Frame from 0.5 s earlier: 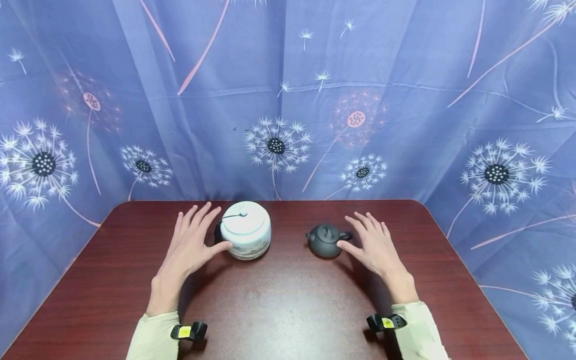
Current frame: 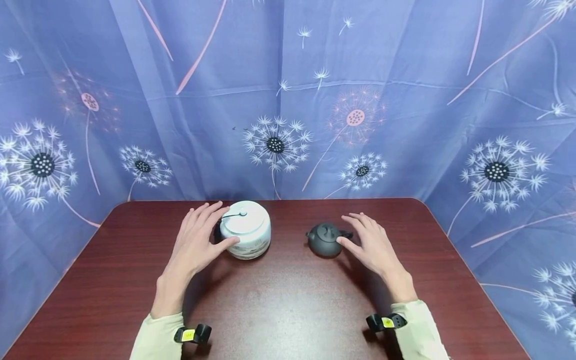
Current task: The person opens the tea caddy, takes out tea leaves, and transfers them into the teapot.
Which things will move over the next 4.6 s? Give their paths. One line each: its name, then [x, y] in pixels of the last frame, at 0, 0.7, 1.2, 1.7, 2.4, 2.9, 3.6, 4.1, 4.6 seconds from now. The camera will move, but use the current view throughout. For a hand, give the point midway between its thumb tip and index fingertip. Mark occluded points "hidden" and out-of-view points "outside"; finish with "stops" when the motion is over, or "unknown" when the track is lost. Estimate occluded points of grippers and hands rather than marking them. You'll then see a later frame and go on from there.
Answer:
left hand: [236, 225] [254, 227] [263, 231] [276, 237] [295, 248] [307, 242] [316, 240] stops
right hand: [343, 228] [339, 229] [337, 229] [335, 230] [334, 232] stops

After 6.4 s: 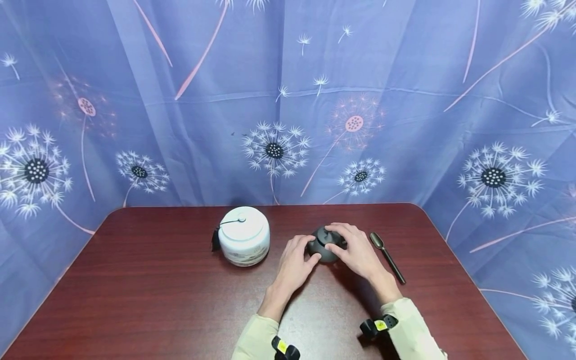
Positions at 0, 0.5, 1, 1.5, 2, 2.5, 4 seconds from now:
small dark clay teapot lid: [327, 236] [331, 233] [337, 227] [343, 222] [345, 219] [345, 221] [347, 225]
right hand: [329, 237] [333, 234] [338, 229] [343, 224] [346, 221] stops

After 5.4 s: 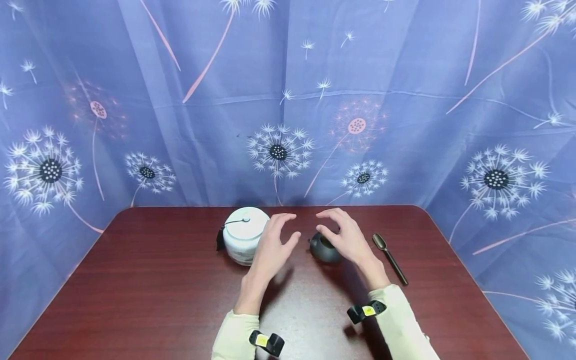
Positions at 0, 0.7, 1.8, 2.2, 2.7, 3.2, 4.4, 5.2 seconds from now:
left hand: [301, 225] [280, 218] [254, 218] [254, 219] [256, 218] [261, 222] stops
right hand: [320, 222] [296, 230] [273, 234] stops

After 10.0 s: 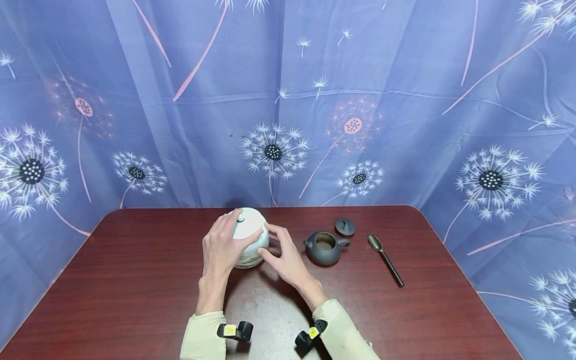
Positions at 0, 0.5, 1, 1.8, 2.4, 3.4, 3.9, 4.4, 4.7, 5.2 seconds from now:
white ceramic tea caddy lid: [243, 223] [238, 217] [238, 217] [223, 215] [205, 221] [197, 235] [200, 240] stops
left hand: [255, 222] [248, 212] [248, 213] [232, 211] [215, 216] [207, 230] [208, 235] [209, 238] [209, 228] [224, 218]

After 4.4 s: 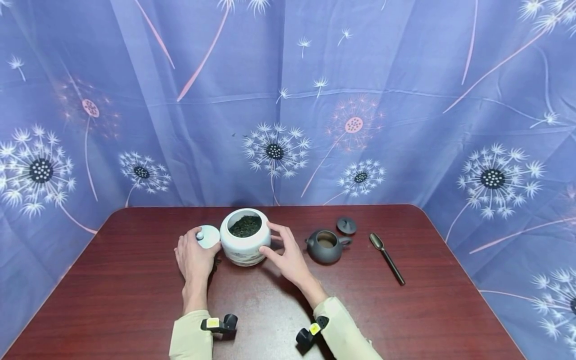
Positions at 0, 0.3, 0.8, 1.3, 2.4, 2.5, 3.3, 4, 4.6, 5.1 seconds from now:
left hand: [212, 236] [212, 226] [226, 217] [242, 220] stops
right hand: [266, 236] [266, 236] [267, 236] [266, 236] [272, 236] [274, 236] [292, 233] [321, 233] [344, 237] [364, 238]

